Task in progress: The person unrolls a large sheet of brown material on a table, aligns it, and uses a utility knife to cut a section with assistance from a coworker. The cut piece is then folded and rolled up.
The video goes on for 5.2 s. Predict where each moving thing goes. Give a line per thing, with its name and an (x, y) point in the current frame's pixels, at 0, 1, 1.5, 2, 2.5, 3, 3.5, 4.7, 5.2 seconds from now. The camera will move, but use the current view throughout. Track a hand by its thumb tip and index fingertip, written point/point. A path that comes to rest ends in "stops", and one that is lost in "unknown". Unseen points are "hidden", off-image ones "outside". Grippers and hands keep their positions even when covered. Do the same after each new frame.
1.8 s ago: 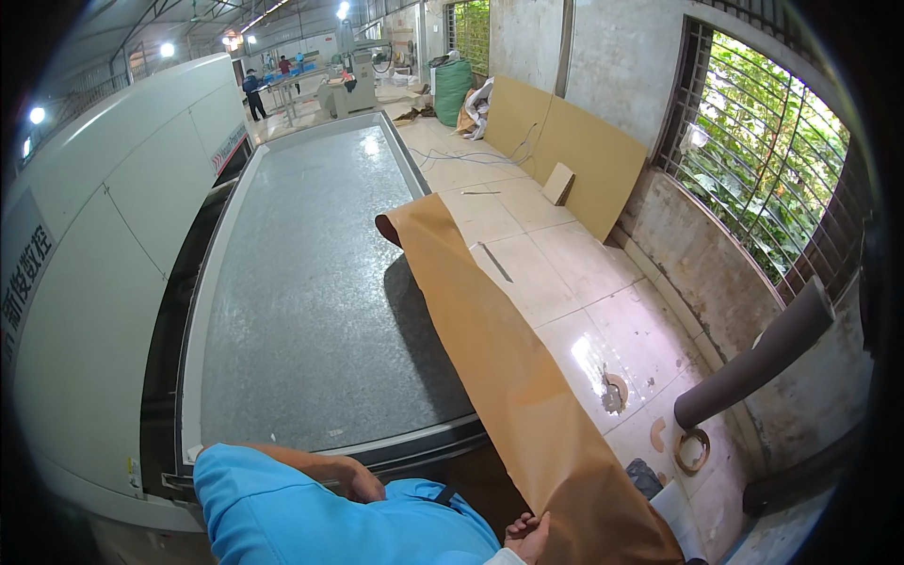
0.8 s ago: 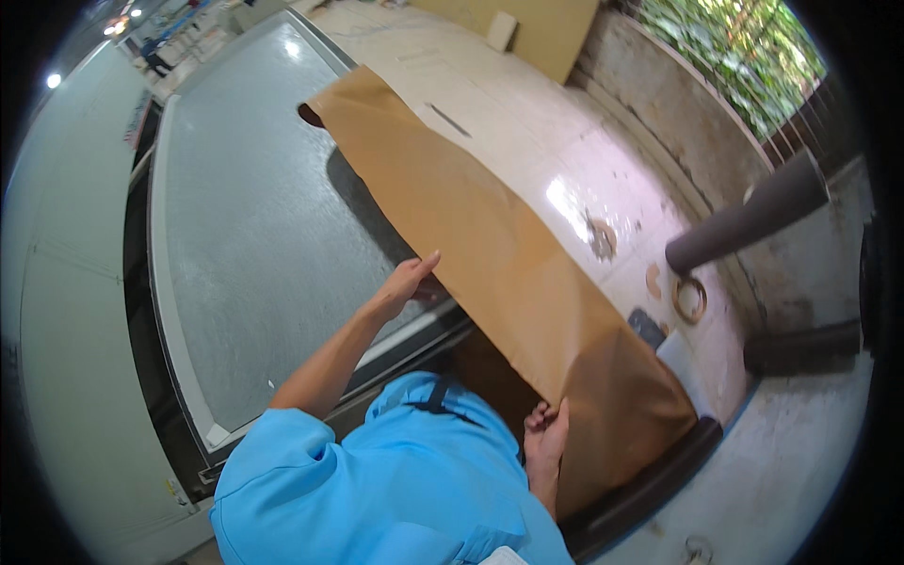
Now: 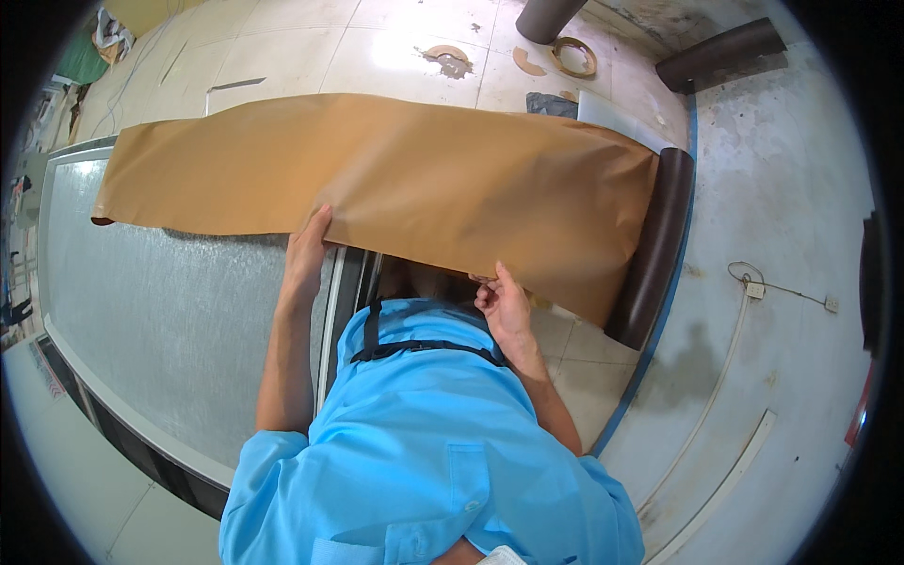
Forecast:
large brown sheet of material: (417, 184) (319, 145) (318, 147) (319, 146) (321, 144) (322, 144) (323, 145) (466, 180) (481, 183)
left hand: (323, 207)/(336, 204) (348, 192)/(362, 187) (351, 189)/(364, 184) (350, 188)/(365, 186) (350, 188)/(367, 185) (353, 187)/(368, 185) (353, 188)/(369, 185) (321, 190)/(331, 185) (316, 187)/(323, 181)
right hand: (504, 264)/(486, 273) (556, 263)/(549, 272) (552, 261)/(546, 266) (552, 262)/(544, 267) (558, 263)/(547, 263) (561, 261)/(550, 261) (558, 262)/(549, 263) (528, 261)/(519, 265) (526, 261)/(514, 266)

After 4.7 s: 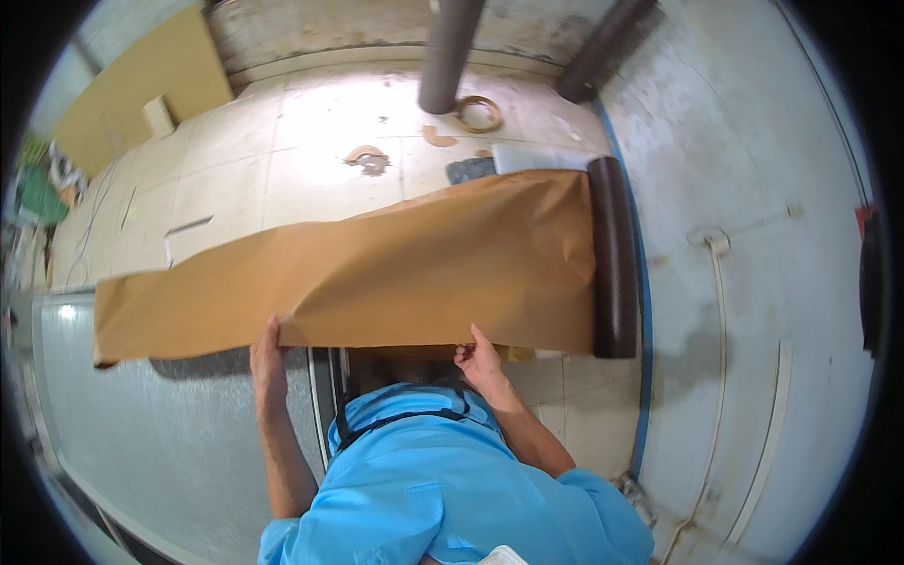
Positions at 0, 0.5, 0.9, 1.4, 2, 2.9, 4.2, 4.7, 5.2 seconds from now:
large brown sheet of material: (388, 275) (403, 273) (402, 275) (399, 272) (260, 272) (274, 266) (252, 288) (292, 289) (301, 295)
left hand: (269, 319)/(279, 312) (265, 317)/(272, 310) (264, 317)/(269, 308) (268, 318)/(275, 309) (291, 302)/(306, 296) (279, 342)/(294, 341) (101, 434)/(100, 422) (179, 367)/(173, 378) (219, 344)/(225, 337)
right hand: (474, 325)/(467, 332) (472, 326)/(463, 335) (471, 326)/(463, 336) (473, 326)/(464, 334) (485, 313)/(477, 320) (489, 314)/(477, 321) (498, 310)/(484, 312) (499, 311)/(491, 318) (496, 312)/(490, 321)

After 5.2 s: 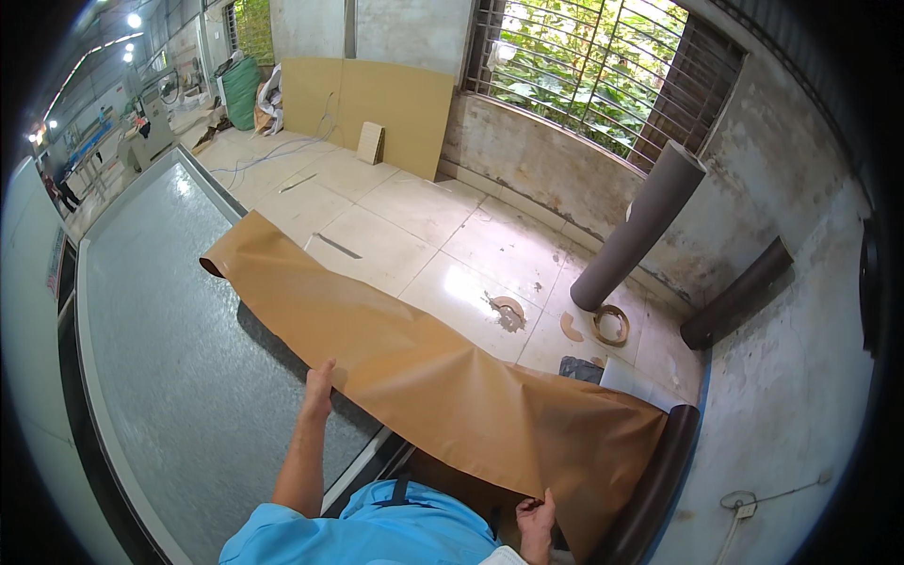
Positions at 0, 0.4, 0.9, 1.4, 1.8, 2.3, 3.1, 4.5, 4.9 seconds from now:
large brown sheet of material: (424, 381) (423, 382) (425, 383) (422, 376) (398, 355) (400, 353) (416, 378) stops
left hand: (330, 358)/(336, 357) (332, 363)/(340, 363) (333, 363)/(341, 362) (338, 364)/(347, 365) (344, 361)/(355, 362) (346, 361)/(357, 362) (324, 351)/(334, 356) (263, 313)/(269, 314) (257, 296)/(263, 297)

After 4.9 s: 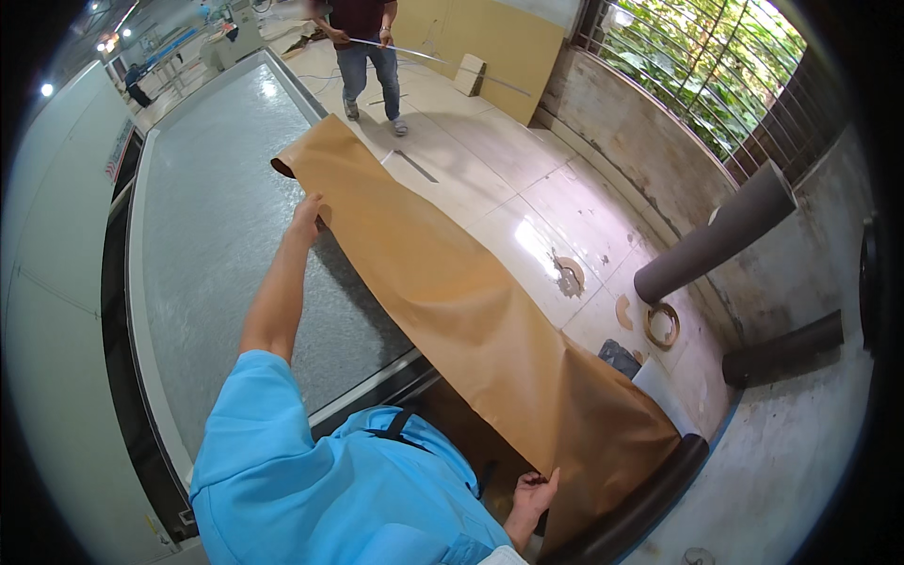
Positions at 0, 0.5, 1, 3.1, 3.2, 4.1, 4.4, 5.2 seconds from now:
large brown sheet of material: (463, 311) (502, 352) (520, 375) (427, 276) (427, 277) (434, 272) stops
left hand: (320, 192)/(326, 195) (303, 183)/(310, 188) (294, 168)/(298, 174) (276, 155)/(278, 147) (277, 154)/(279, 145) stops
right hand: (562, 468)/(548, 469) (551, 469)/(543, 468) (549, 469)/(540, 469) (568, 492)/(561, 487) (568, 491)/(561, 487) (564, 489)/(557, 483) stops

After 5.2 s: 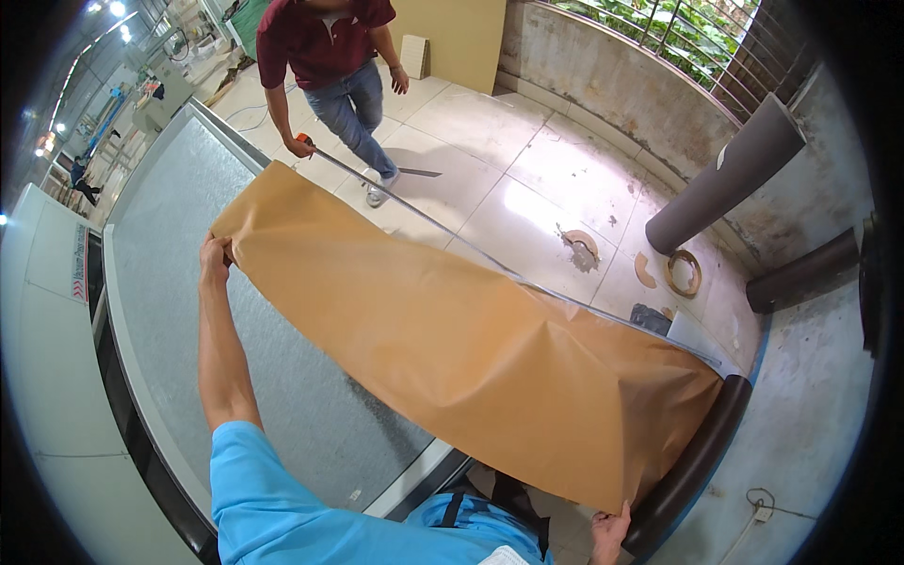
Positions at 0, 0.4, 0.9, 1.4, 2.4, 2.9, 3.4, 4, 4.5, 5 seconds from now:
left hand: (227, 237)/(226, 222) (225, 236)/(224, 222) (223, 237)/(221, 223) (223, 237)/(221, 223) (228, 238)/(226, 222) (232, 234)/(228, 218) (235, 234)/(231, 219) (235, 232)/(233, 222) (283, 272)/(289, 266) (452, 408)/(458, 398)

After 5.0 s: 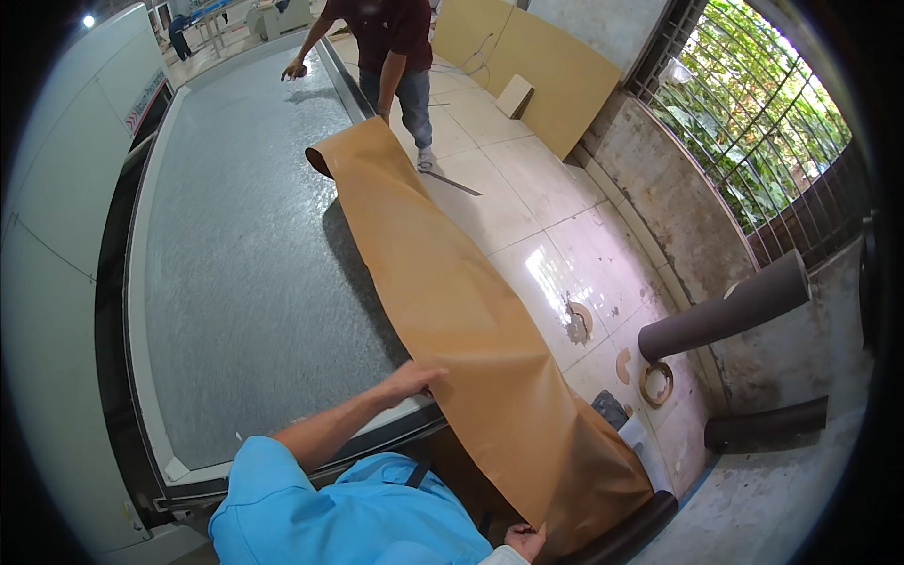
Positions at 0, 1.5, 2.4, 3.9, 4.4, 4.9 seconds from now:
large brown sheet of material: (473, 332) (533, 343) (513, 369) (538, 340) (534, 340) (557, 373)
left hand: (442, 371)/(447, 369) (489, 344)/(490, 355) (472, 333)/(474, 345) (471, 354)/(465, 360) (463, 373)/(459, 382) (459, 363)/(454, 371)
right hand: (540, 523)/(536, 519) (480, 535)/(471, 529) (503, 506)/(495, 489) (510, 520)/(503, 515) (501, 518)/(490, 513) (428, 540)/(421, 537)

